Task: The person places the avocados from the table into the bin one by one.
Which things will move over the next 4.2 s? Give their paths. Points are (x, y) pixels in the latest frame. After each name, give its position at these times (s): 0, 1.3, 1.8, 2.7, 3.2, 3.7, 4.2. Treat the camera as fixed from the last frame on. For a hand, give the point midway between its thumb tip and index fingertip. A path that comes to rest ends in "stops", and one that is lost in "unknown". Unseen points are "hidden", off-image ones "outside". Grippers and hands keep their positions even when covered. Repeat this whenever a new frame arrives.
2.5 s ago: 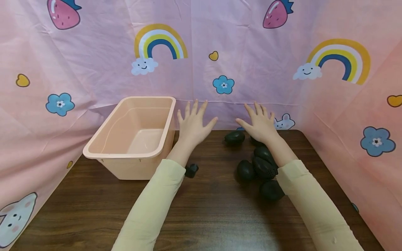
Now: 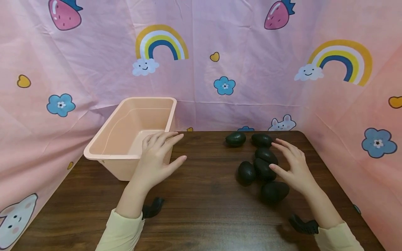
left hand: (178, 146) (150, 157) (140, 158) (134, 160) stops
right hand: (264, 154) (271, 180) (271, 183) (271, 187) (270, 189) stops

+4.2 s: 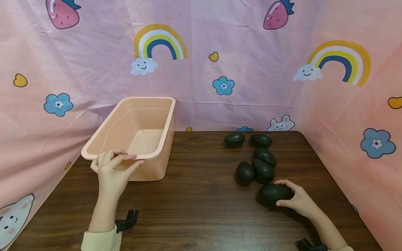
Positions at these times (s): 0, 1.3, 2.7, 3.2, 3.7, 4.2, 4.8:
dark green avocado: (276, 194) (275, 195) (275, 188) (274, 181) (270, 175) (261, 166) (251, 155)
right hand: (268, 192) (266, 193) (267, 187) (266, 180) (262, 173) (254, 163) (245, 151)

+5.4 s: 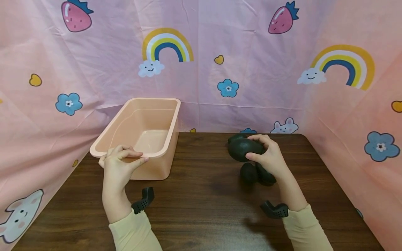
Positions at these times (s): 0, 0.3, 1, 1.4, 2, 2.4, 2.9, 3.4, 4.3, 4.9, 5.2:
dark green avocado: (246, 149) (241, 148) (228, 140) (219, 138) (204, 134) (196, 133) (185, 133) (177, 133) (167, 131) (164, 129) (161, 130)
right hand: (240, 146) (233, 145) (221, 137) (211, 134) (196, 131) (189, 131) (178, 132) (169, 131) (159, 129) (155, 127) (152, 129)

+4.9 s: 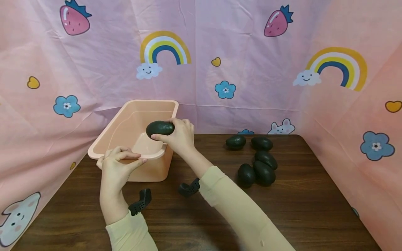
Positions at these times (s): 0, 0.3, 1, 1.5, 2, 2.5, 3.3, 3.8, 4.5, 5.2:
dark green avocado: (161, 130) (159, 131) (154, 135) (154, 144) hidden hidden hidden hidden hidden hidden
right hand: (153, 129) (150, 130) (145, 134) (147, 132) (148, 132) (149, 134) unknown

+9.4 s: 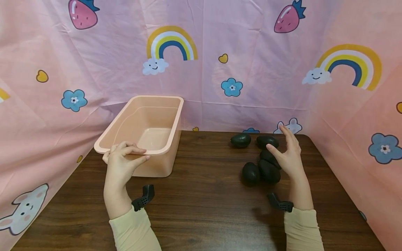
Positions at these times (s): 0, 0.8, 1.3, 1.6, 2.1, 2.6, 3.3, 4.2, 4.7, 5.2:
right hand: (267, 134) (272, 140) (273, 144) (273, 146) (272, 149) unknown

